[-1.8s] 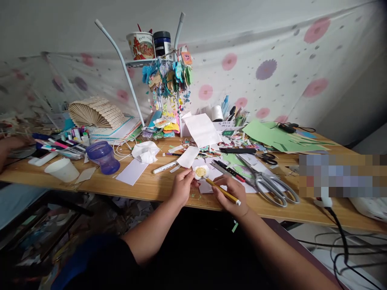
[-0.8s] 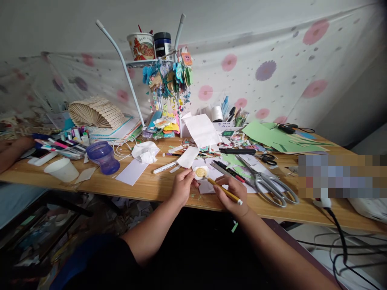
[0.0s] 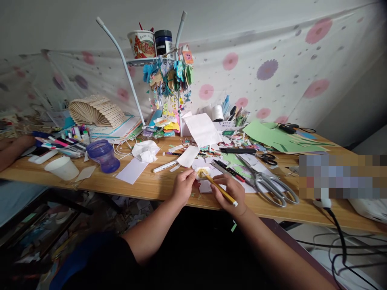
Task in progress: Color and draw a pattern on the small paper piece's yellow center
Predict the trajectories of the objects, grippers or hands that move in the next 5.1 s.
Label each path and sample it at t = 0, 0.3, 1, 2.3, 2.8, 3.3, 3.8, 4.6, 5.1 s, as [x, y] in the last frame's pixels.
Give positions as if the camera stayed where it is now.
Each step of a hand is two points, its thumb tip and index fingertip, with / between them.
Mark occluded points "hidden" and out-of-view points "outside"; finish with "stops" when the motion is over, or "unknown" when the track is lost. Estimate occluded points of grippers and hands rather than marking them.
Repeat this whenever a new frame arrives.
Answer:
right hand: [211, 185]/[213, 185] [214, 184]/[216, 184] [213, 187]/[215, 189] [212, 184]/[213, 183] [216, 182]/[216, 178] [216, 186]/[216, 184] [218, 186]/[218, 183] [215, 186]/[214, 186] [219, 186]/[220, 187]

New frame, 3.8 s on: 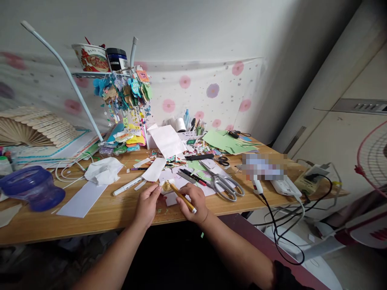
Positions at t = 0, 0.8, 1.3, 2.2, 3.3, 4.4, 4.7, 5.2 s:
yellow marker: [182, 197] [182, 201] [185, 199] [188, 199] [185, 202] [178, 201] [176, 204] [180, 205]
right hand: [179, 199]/[178, 196] [177, 199]/[176, 199] [181, 197]/[182, 199] [183, 197]/[184, 200] [180, 200]/[180, 201] [174, 202]/[172, 201] [174, 205]/[171, 203] [177, 204]/[174, 205]

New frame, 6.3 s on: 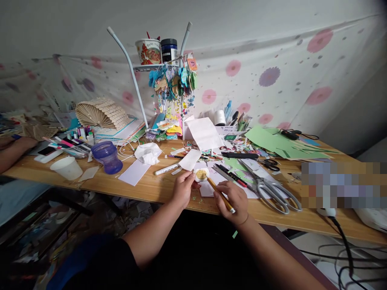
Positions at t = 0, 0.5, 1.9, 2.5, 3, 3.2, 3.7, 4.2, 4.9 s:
small white paper piece with yellow center: [201, 174] [201, 175] [196, 196] [195, 197] [191, 196] [193, 193] [199, 177] [201, 172] [215, 194]
yellow marker: [221, 195] [224, 195] [227, 183] [220, 186] [220, 190] [220, 187] [210, 173] stops
black pen with green end: [230, 173] [230, 173] [230, 173] [230, 173] [230, 173] [230, 173] [230, 173] [230, 172] [223, 167]
left hand: [197, 174]/[198, 178] [198, 174]/[198, 177] [195, 185]/[194, 190] [196, 186]/[196, 192] [194, 185]/[193, 190] [196, 184]/[195, 189] [194, 173]/[193, 174] [197, 174]/[195, 179] [210, 190]/[211, 193]
right hand: [215, 194]/[213, 193] [217, 192]/[216, 190] [231, 177]/[227, 181] [218, 183]/[219, 187] [213, 188]/[214, 192] [214, 186]/[214, 189] [229, 171]/[229, 165] [240, 178]/[236, 178] [216, 174]/[219, 174]

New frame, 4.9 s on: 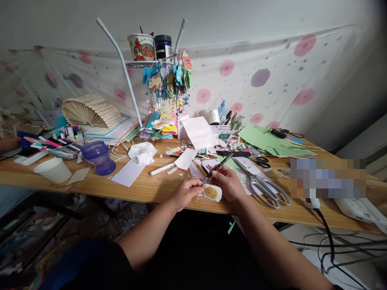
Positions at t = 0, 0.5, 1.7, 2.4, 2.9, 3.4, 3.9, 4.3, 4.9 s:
small white paper piece with yellow center: [212, 193] [196, 178] [203, 192] [200, 176] [207, 184] [208, 195] [207, 200] [204, 205] [199, 197]
black pen with green end: [220, 165] [201, 161] [203, 181] [246, 187] [240, 185] [240, 179] [226, 180] [223, 180] [213, 172]
left hand: [206, 189]/[207, 192] [190, 176]/[190, 176] [196, 186]/[196, 190] [194, 176]/[194, 180] [202, 181]/[201, 186] [201, 188]/[200, 193] [201, 192]/[199, 197] [203, 195]/[198, 199] [196, 188]/[192, 192]
right hand: [212, 172]/[215, 172] [226, 170]/[221, 162] [201, 183]/[201, 176] [231, 179]/[235, 167] [227, 177]/[231, 182] [230, 169]/[236, 180] [218, 172]/[224, 181] [210, 173]/[219, 183] [222, 169]/[219, 169]

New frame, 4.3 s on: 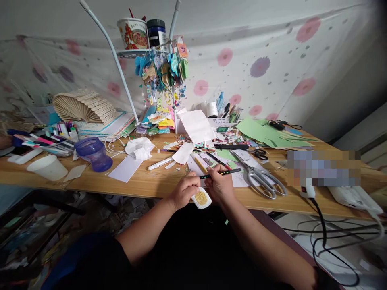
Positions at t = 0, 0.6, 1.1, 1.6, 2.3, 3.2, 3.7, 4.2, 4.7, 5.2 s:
small white paper piece with yellow center: [201, 198] [196, 190] [203, 186] [198, 175] [195, 172] [196, 192] [197, 188] [198, 189] [194, 196] [184, 179]
black pen with green end: [220, 173] [210, 166] [239, 153] hidden hidden hidden hidden hidden hidden hidden
black pen with pink and orange ends: hidden hidden hidden hidden [205, 147] [188, 167] [186, 168] [190, 171] [215, 177] [246, 173]
white paper strip: [183, 153] [183, 153] [183, 153] [183, 153] [183, 153] [183, 153] [166, 171] [170, 170] stops
left hand: [200, 188]/[195, 193] [192, 182]/[189, 186] [196, 180]/[197, 184] [193, 171]/[191, 176] [190, 169]/[190, 172] [188, 182]/[191, 184] [189, 180]/[192, 183] [193, 181]/[191, 185] [194, 186]/[192, 191] [179, 173]/[178, 178]
right hand: [207, 166]/[216, 176] [219, 162]/[216, 162] [232, 155]/[233, 153] [209, 149]/[208, 152] [214, 148]/[216, 149] [190, 171]/[187, 171] [179, 170]/[181, 172] [187, 167]/[188, 173] [204, 174]/[203, 180] [237, 166]/[235, 169]

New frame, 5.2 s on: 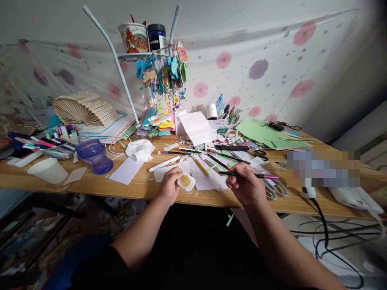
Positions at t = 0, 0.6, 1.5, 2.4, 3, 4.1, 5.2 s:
small white paper piece with yellow center: [186, 181] [201, 181] [202, 203] [196, 197] [187, 185] [202, 183] [203, 186]
black pen with pink and orange ends: [248, 175] [234, 181] [227, 180] [207, 169] [189, 177] [245, 161] [237, 180]
left hand: [181, 175]/[179, 180] [195, 178]/[195, 184] [198, 195]/[198, 199] [192, 187]/[191, 192] [182, 178]/[184, 181] [196, 179]/[196, 185] [195, 180]/[195, 187]
right hand: [239, 168]/[237, 171] [221, 172]/[227, 179] [214, 174]/[220, 181] [205, 164]/[201, 166] [194, 177]/[194, 178] [235, 173]/[227, 164] [220, 177]/[226, 181]

